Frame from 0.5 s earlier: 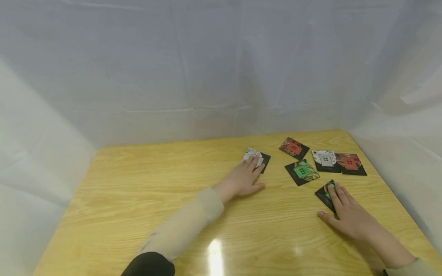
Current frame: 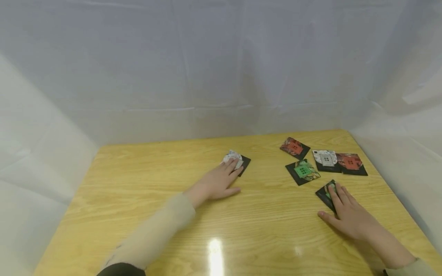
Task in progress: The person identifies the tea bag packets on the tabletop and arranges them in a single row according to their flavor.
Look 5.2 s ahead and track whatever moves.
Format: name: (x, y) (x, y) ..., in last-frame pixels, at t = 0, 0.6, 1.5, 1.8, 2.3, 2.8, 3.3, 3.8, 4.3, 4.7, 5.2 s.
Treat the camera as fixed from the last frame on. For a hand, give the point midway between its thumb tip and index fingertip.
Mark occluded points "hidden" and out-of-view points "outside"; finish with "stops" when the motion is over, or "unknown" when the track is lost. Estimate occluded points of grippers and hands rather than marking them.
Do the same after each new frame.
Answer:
white and black tea bag packet: (236, 163) (199, 169) (184, 170) (181, 169) (180, 169) (172, 170) (166, 169) (154, 169) (150, 172) (147, 173) (146, 172)
left hand: (236, 176) (197, 183) (188, 168) (189, 169) (188, 170) (179, 172) (171, 174) (159, 175) (154, 178) (152, 179) (150, 179)

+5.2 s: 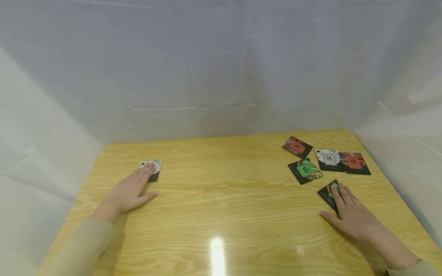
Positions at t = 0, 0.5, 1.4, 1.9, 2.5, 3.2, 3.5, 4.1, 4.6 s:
white and black tea bag packet: (329, 160) (329, 160) (329, 160) (329, 160) (329, 160) (329, 159) (326, 159) (311, 163) (306, 168)
green and black tea bag packet: (305, 171) (305, 171) (305, 171) (305, 171) (305, 171) (305, 171) (301, 171) (288, 172) (280, 174)
left hand: (153, 178) (156, 177) (223, 165) (266, 169) (307, 171) (320, 176) (316, 176) (302, 181) (304, 180)

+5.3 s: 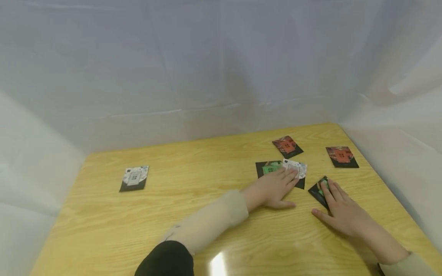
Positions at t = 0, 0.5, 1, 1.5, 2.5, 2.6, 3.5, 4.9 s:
white and black tea bag packet: (294, 173) (294, 185) (287, 199) (269, 203) (230, 185) (226, 182) (194, 170) (173, 172)
left hand: (290, 189) (284, 204) (276, 219) (258, 223) (227, 204) (224, 200) (196, 185) (174, 186)

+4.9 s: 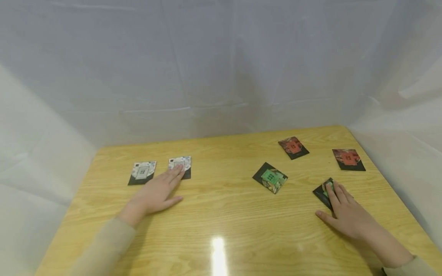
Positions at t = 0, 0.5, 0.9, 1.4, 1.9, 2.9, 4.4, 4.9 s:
green and black tea bag packet: (270, 178) (270, 178) (270, 178) (270, 178) (270, 178) (273, 177) (232, 165) (228, 166)
left hand: (180, 182) (177, 183) (177, 183) (196, 181) (226, 183) (264, 189) (236, 174) (231, 177)

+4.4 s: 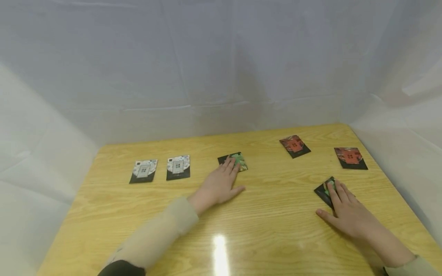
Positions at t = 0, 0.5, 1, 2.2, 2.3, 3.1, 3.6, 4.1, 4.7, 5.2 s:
green and black tea bag packet: (233, 163) (229, 165) (229, 166) (227, 166) (225, 167) (213, 168) (211, 167) stops
green and black tea bag packet: (332, 193) (332, 193) (332, 193) (332, 193) (332, 193) (328, 192) (323, 189) (302, 183) (272, 172) (254, 164)
left hand: (237, 173) (232, 176) (227, 171) (228, 171) (227, 171) (216, 168) (217, 167) unknown

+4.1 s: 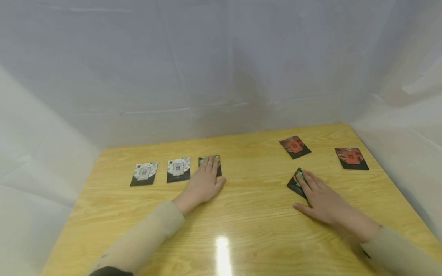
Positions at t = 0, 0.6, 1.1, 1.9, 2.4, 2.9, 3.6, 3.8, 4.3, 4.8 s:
green and black tea bag packet: (303, 184) (272, 173) (254, 165) (241, 165) stops
right hand: (286, 187) (259, 177) (242, 169) (230, 170) (229, 170) (232, 166) (259, 155) (270, 151) (282, 156) (278, 159)

